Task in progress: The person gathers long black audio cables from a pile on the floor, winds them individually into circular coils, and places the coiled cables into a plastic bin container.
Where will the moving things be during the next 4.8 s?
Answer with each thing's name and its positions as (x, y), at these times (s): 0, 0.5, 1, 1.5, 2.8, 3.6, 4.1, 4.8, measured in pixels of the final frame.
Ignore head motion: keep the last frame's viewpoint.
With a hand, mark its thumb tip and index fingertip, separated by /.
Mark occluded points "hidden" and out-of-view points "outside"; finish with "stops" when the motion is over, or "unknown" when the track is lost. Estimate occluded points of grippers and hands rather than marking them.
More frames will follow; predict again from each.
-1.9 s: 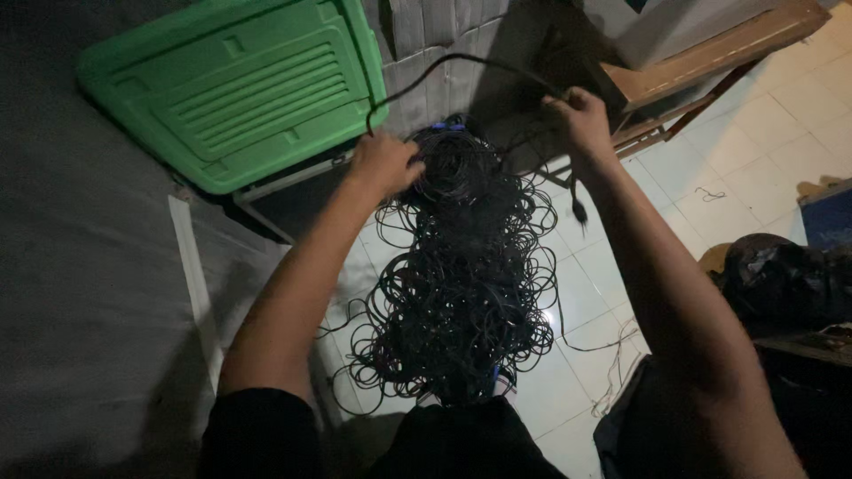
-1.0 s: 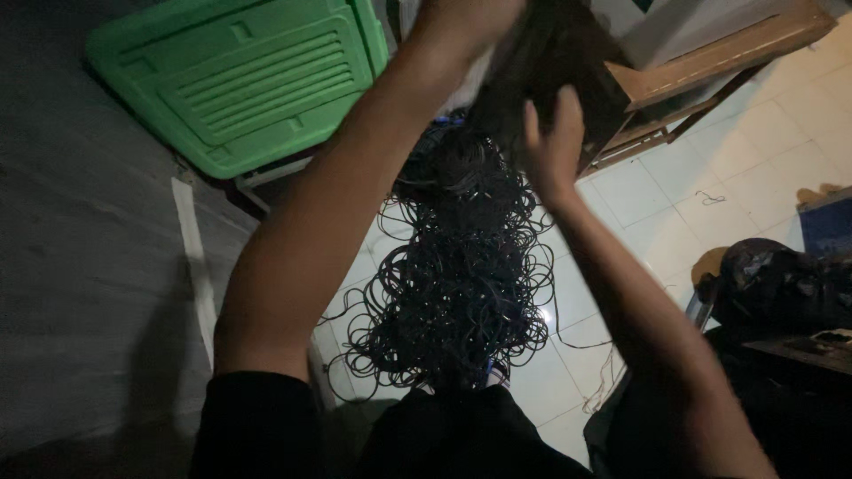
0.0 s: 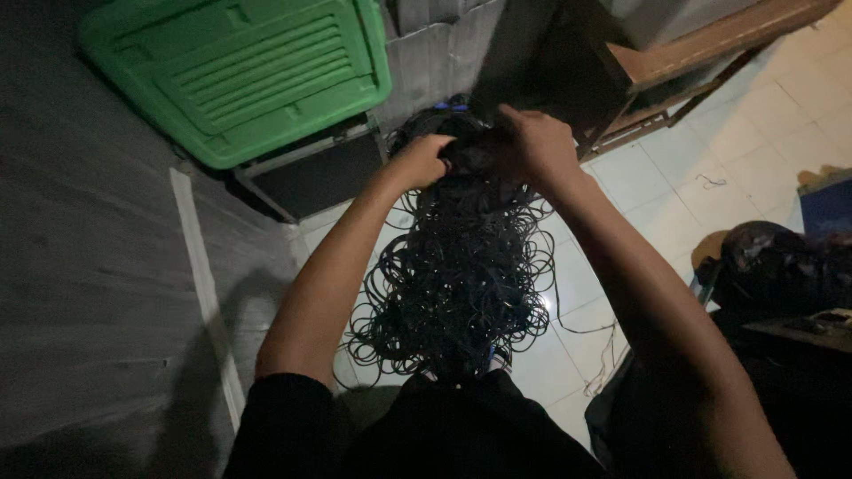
black audio cable: (477, 153) (546, 139) (602, 174) (506, 141) (510, 134) (435, 106) (532, 146) (520, 163)
left hand: (450, 164)/(461, 142) (370, 134)/(374, 121) (312, 159)/(314, 158) (481, 155)/(494, 117) (473, 137)/(479, 124) (425, 127)/(434, 144) (435, 178)/(447, 182) (466, 187)/(471, 166)
right hand: (496, 148)/(497, 122) (598, 119)/(606, 114) (612, 142)/(606, 136) (507, 136)/(509, 113) (528, 163)/(523, 132) (537, 165)/(541, 148) (556, 108)/(563, 97) (550, 76)/(539, 65)

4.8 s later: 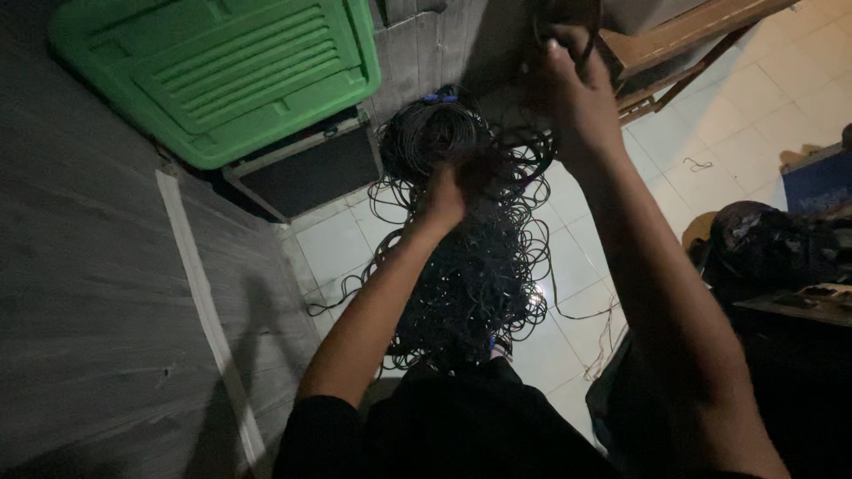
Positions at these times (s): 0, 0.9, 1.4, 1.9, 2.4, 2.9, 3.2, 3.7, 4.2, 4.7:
black audio cable: (522, 146) (517, 156) (534, 176) (563, 173) (470, 141) (516, 164) (504, 172) (521, 170) (559, 155) (542, 158)
left hand: (466, 171)/(471, 149) (429, 132)/(447, 136) (383, 147)/(398, 149) (393, 141)/(390, 141) (435, 83)/(461, 116) (473, 135)/(472, 122) (482, 204)/(476, 202) (478, 183)/(463, 186) (455, 205)/(448, 206) (483, 209)/(488, 212)
right hand: (555, 56)/(544, 44) (539, 127)/(539, 119) (625, 92)/(622, 94) (692, 87)/(700, 105) (524, 183)/(517, 182) (481, 175)/(478, 168) (522, 150)/(508, 155) (544, 148)/(529, 158) (598, 128)/(581, 135) (579, 138)/(555, 145)

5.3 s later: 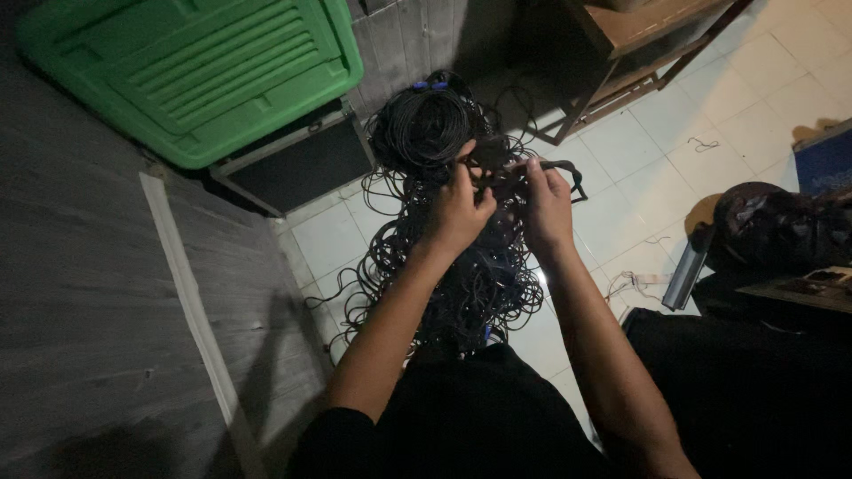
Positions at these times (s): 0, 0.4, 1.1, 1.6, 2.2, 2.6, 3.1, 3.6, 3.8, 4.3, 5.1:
black audio cable: (509, 173) (509, 174) (530, 168) (534, 162) (494, 191) (482, 186) (450, 222) (459, 219) (465, 222) (476, 216) (502, 158)
left hand: (487, 190)/(471, 148) (486, 188)/(466, 173) (497, 209)/(458, 179) (495, 213)/(484, 220) (474, 207)/(476, 225) (396, 185)/(408, 203) (237, 210)/(249, 213) (112, 219)/(130, 198) (166, 139)/(189, 145) (617, 96)/(646, 25) (530, 201)/(504, 108)
right hand: (536, 162)/(517, 169) (543, 154)/(523, 165) (525, 156)/(521, 166) (532, 155)/(521, 172) (501, 193)/(489, 175) (529, 178)/(525, 164) (593, 137)/(571, 139) (717, 193)/(716, 195) (724, 170)/(724, 165) (458, 258)/(469, 204) (516, 145)/(502, 134)

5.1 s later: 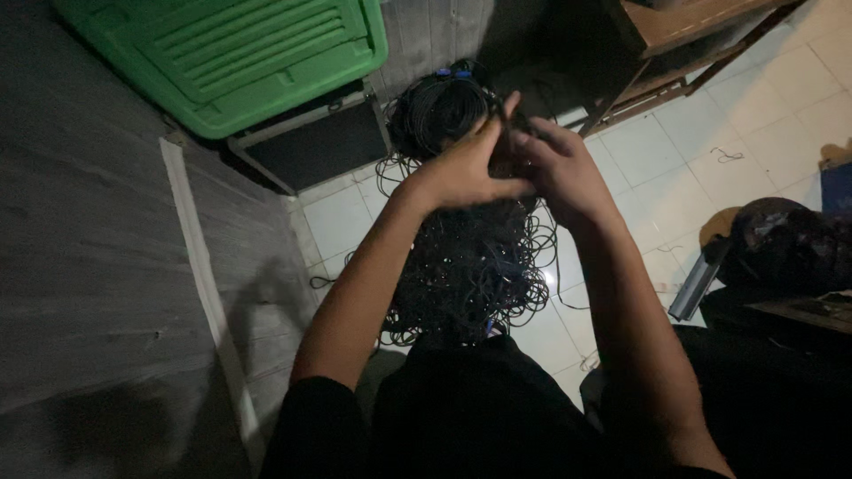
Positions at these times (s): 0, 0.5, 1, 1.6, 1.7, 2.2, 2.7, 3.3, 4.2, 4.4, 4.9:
black audio cable: (506, 146) (461, 125) (390, 117) (552, 166) (555, 170) (582, 157) (496, 202) (635, 136) (521, 208) (569, 166) (530, 200)
left hand: (532, 191)/(509, 96) (342, 47)/(347, 41) (285, 47)/(302, 47) (534, 170)/(539, 130) (537, 175)/(540, 151) (513, 191)/(496, 197) (489, 168)/(483, 175) (515, 225)/(513, 223) (492, 185)/(493, 189) (490, 219)/(492, 216) (517, 217)/(507, 222)
right hand: (521, 133)/(508, 122) (601, 162)/(595, 159) (648, 118)/(648, 124) (577, 176)/(533, 121) (579, 172)/(543, 117) (579, 152)/(575, 137) (487, 224)/(472, 225) (622, 119)/(615, 106) (533, 210)/(506, 218) (584, 178)/(569, 156) (520, 199)/(503, 201)

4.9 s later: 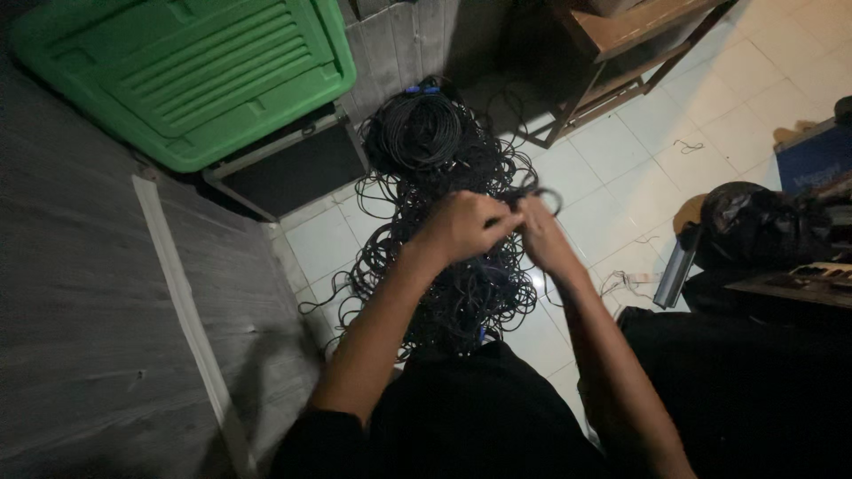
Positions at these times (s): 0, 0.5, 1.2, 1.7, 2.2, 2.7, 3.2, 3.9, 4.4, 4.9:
black audio cable: (532, 202) (513, 240) (548, 197) (504, 245) (528, 232) (591, 166) (492, 248) (579, 167) (502, 244) (509, 238)
left hand: (519, 220)/(510, 225) (495, 189)/(492, 207) (506, 217)/(498, 223) (516, 193)/(506, 203) (513, 189)/(513, 202) (502, 232)/(510, 232) (509, 187)/(495, 204) (503, 234)/(511, 234) (500, 191)/(494, 205) (485, 186)/(488, 208)
right hand: (522, 201)/(506, 204) (557, 216)/(490, 237) (530, 191)/(525, 211) (512, 223)/(485, 244) (569, 203)/(511, 233) (567, 172)/(565, 167) (500, 229)/(480, 252) (577, 164)/(550, 157) (505, 222)/(487, 243) (557, 200)/(496, 242)

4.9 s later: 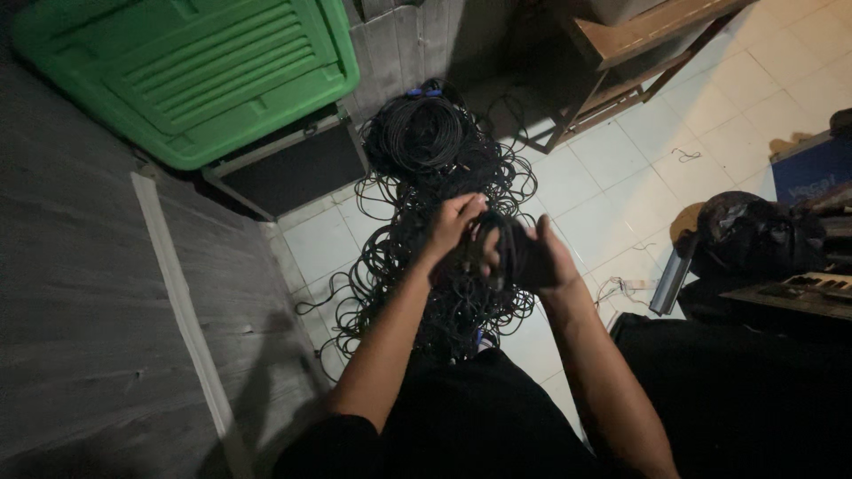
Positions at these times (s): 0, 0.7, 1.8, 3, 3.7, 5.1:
black audio cable: (506, 250) (538, 189) (521, 270) (724, 208) (608, 210) (503, 262)
left hand: (482, 198)/(485, 219) (502, 248)/(496, 266) (430, 170)/(415, 196) (371, 294)/(372, 313) (527, 230)/(546, 224) (496, 185)/(495, 177)
right hand: (554, 214)/(493, 255) (537, 195)/(518, 164) (515, 264)/(509, 285) (777, 214)/(716, 239) (679, 193)/(628, 237) (520, 239)/(496, 276)

